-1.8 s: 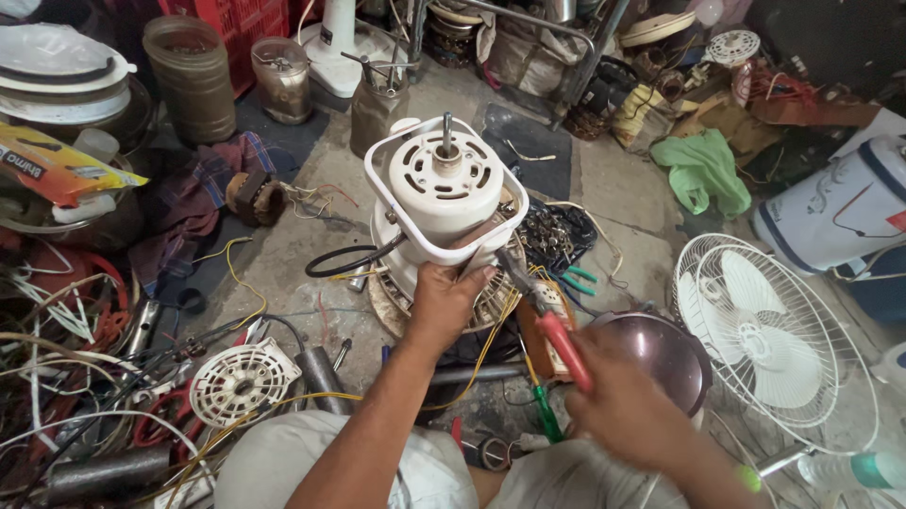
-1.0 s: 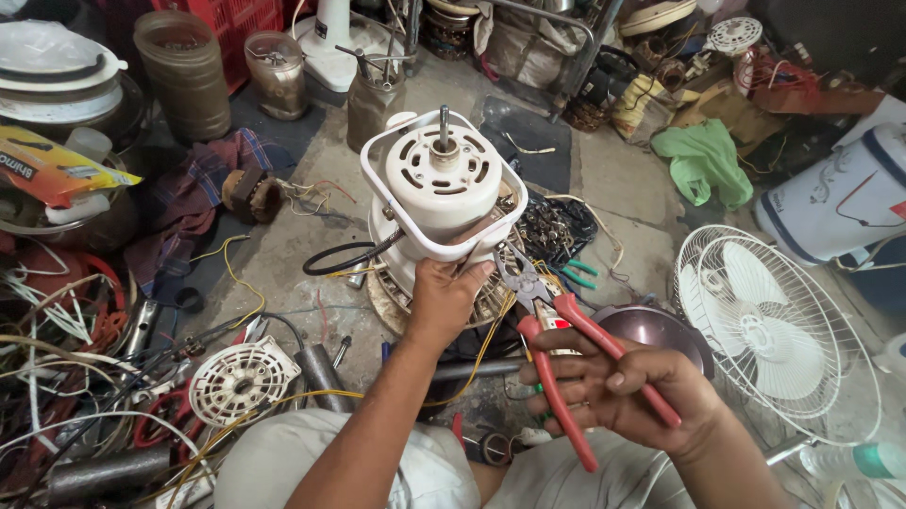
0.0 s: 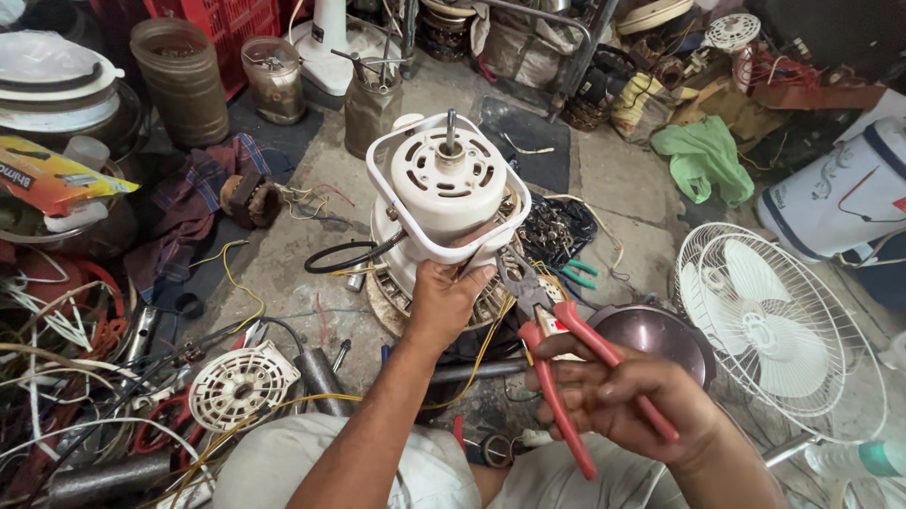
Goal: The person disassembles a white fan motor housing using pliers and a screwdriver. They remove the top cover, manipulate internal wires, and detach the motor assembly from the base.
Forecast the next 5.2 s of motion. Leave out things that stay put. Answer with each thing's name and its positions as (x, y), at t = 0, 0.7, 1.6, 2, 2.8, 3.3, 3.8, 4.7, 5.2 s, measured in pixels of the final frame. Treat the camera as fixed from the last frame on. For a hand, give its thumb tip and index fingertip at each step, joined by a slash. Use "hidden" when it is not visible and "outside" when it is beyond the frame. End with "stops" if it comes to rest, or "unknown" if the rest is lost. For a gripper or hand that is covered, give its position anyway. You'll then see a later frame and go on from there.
red-handled pliers: (558, 336) (556, 323) (550, 334) (549, 329) (552, 338) (546, 417) (501, 443) stops
right hand: (613, 393)/(540, 341) (573, 409)/(546, 344) (579, 425)/(545, 350) (567, 420)/(549, 356) (577, 414)/(538, 351) (550, 443)/(540, 410) (523, 255)/(507, 269) (516, 243)/(504, 257) (506, 253)/(515, 245)

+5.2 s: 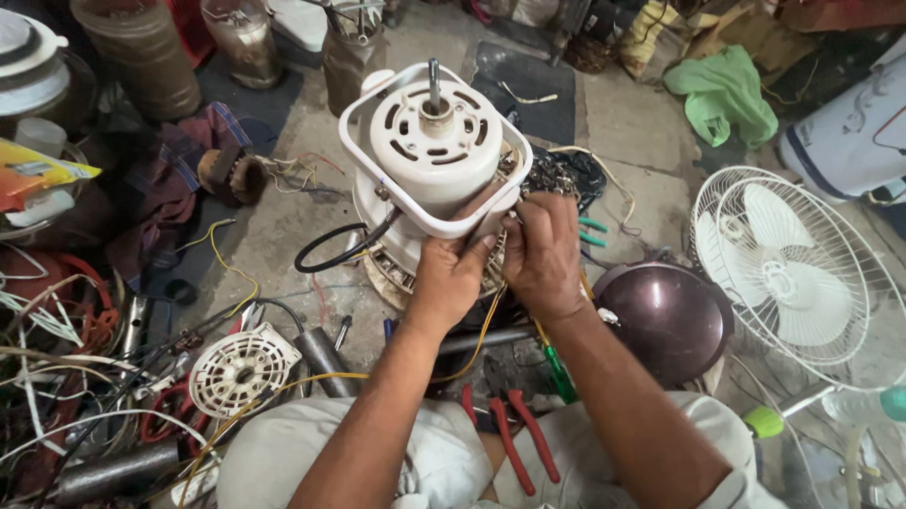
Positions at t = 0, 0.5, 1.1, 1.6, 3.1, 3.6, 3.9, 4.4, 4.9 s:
left hand: (497, 239)/(497, 190) (494, 234)/(497, 199) (499, 236)/(499, 196) (495, 238)/(496, 192) (502, 238)/(502, 193) (499, 238)/(502, 189) (498, 238)/(502, 188) (494, 226)/(494, 188) (488, 221)/(491, 189)
right hand: (510, 214)/(519, 204) (511, 210)/(503, 229) (515, 211)/(513, 225) (519, 207)/(509, 228) (515, 215)/(527, 214) (510, 207)/(525, 209) (513, 209)/(513, 218) (509, 214)/(509, 221) (508, 214)/(511, 230)

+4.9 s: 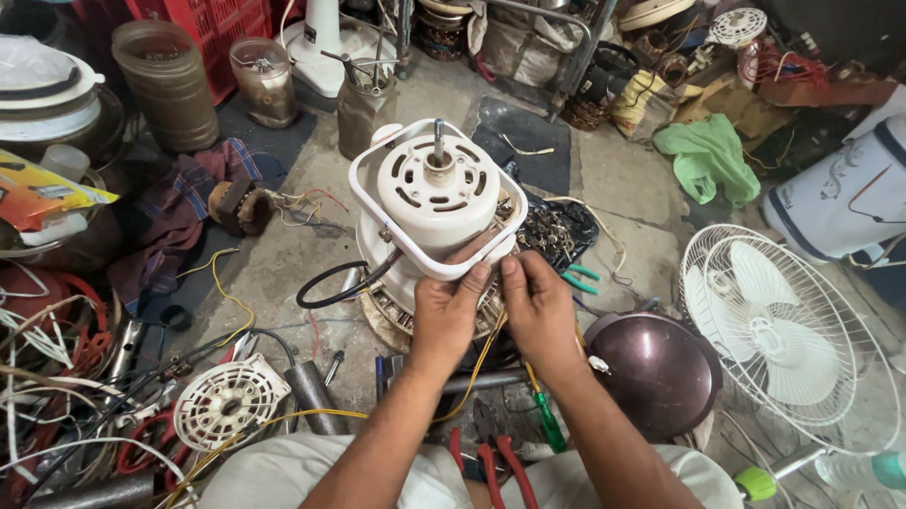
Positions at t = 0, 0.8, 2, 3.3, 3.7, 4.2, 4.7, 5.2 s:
white fan motor with base: (436, 211) (443, 209) (438, 205) (452, 242) (437, 228) stops
small metal bolt: hidden hidden hidden hidden hidden (433, 384) (436, 406) (445, 412)
left hand: (486, 265)/(490, 235) (492, 264)/(498, 236) (488, 261)/(491, 235) (491, 272)/(483, 256) (402, 304)/(397, 296) (411, 387)/(411, 376) (427, 415)/(427, 392) (428, 421)/(423, 403)
right hand: (505, 260)/(507, 274) (514, 263)/(514, 271) (515, 263)/(516, 271) (452, 454)/(444, 436) (438, 453)/(437, 438) (445, 399)/(440, 377) (449, 423)/(443, 397) (466, 417)/(448, 393)

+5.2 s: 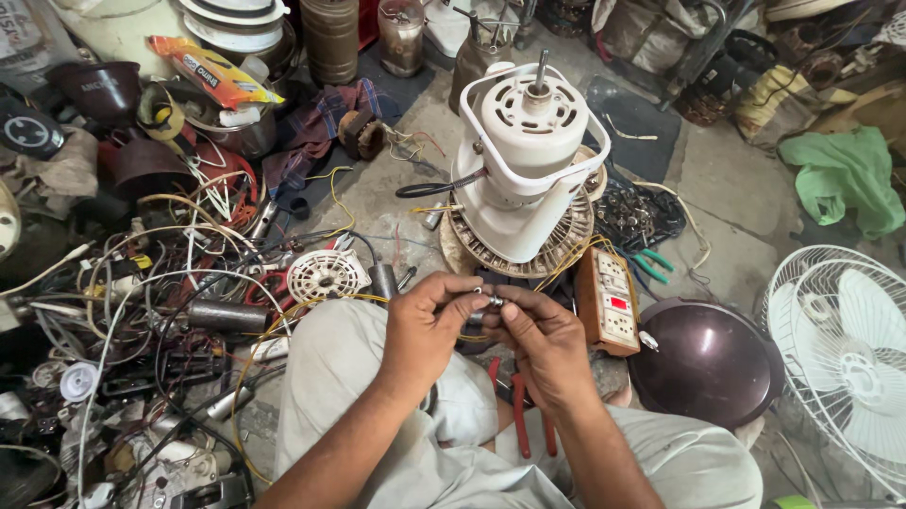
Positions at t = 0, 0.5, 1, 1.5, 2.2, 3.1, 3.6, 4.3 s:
red-handled pliers: (529, 403) (529, 403) (529, 403) hidden hidden (523, 376) (576, 411) (569, 309)
white fan motor with base: (527, 158) (527, 158) (527, 158) (527, 166) (519, 167) (531, 152) (543, 167) (546, 162)
left hand: (478, 298)/(477, 284) (484, 319)/(477, 305) (485, 324)/(488, 311) (379, 215)/(372, 209) (459, 85)/(474, 87) (539, 179)/(538, 165) (548, 196)/(568, 193) (550, 199)/(570, 192)
right hand: (511, 311)/(500, 292) (503, 321)/(498, 301) (508, 297)/(489, 287) (573, 218)/(600, 196) (579, 152)/(578, 137) (519, 372)/(541, 349) (561, 382)/(563, 397) (594, 370)/(546, 292)

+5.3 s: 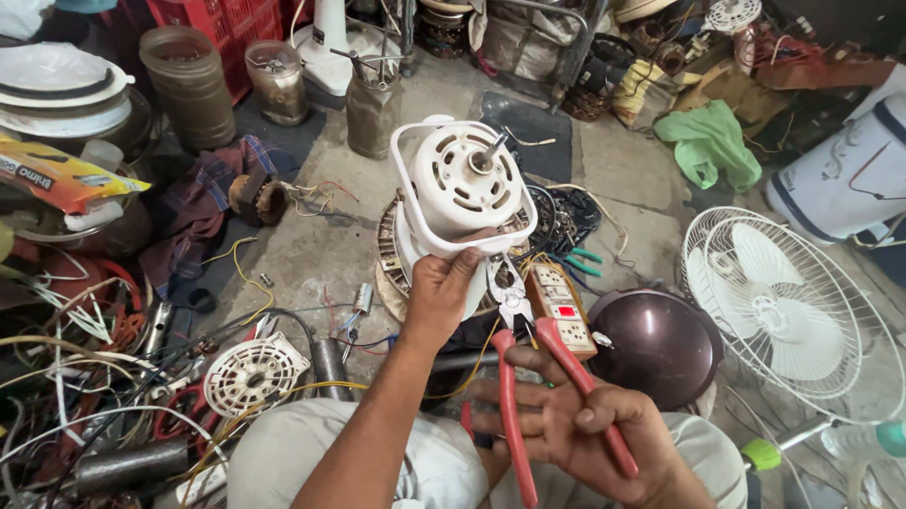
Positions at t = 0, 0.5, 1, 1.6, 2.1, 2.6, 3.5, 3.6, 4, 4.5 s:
red-handled pliers: (531, 353) (529, 357) (530, 356) (539, 356) (537, 355) (530, 358) (530, 360) (532, 359) (531, 356) (516, 464)
left hand: (478, 250)/(495, 236) (478, 251)/(494, 237) (480, 250)/(496, 237) (480, 251)/(497, 237) (482, 251)/(498, 238) (482, 252)/(498, 237) (481, 256)/(496, 241) (481, 256)/(496, 241) (478, 257)/(492, 241) (505, 258)/(515, 236)
right hand: (594, 427)/(507, 357) (574, 425)/(508, 363) (544, 431)/(505, 361) (592, 420)/(524, 362) (597, 423)/(524, 361) (582, 433)/(512, 362) (591, 433)/(501, 361) (596, 426)/(508, 358) (543, 434)/(529, 370) (563, 416)/(576, 416)

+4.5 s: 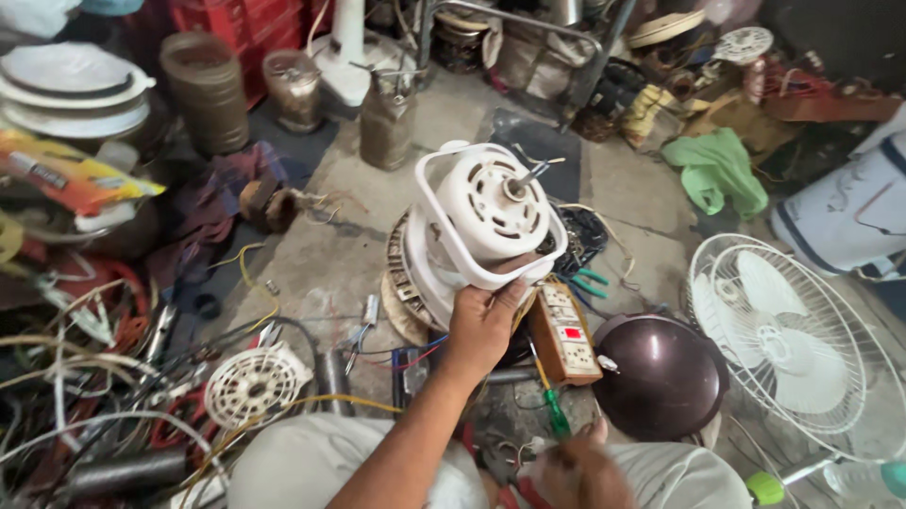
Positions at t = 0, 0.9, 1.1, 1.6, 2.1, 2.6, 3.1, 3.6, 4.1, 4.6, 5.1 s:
red-handled pliers: (521, 489) (503, 488) stops
small metal bolt: hidden hidden hidden (538, 293) (538, 299) (538, 304) (474, 341) (416, 374) (429, 375) (443, 387) (429, 370)
left hand: (524, 282)/(535, 260) (511, 309)/(535, 273) (508, 314)/(534, 272) (507, 316)/(533, 270) (514, 312)/(536, 269) (521, 300)/(524, 275) (439, 325)/(440, 310) (399, 370)/(402, 353) (421, 379)/(420, 360) (433, 397)/(438, 373) (416, 381)/(416, 361)
right hand: (569, 442)/(581, 442) (536, 293)/(541, 298) (542, 291)/(542, 299) (545, 290)/(534, 305) (545, 296)/(540, 306) (550, 302)/(558, 304) (479, 350)/(491, 351) (421, 390)/(431, 380) (435, 390)/(443, 380) (457, 380)/(454, 401) (475, 360)/(448, 365)

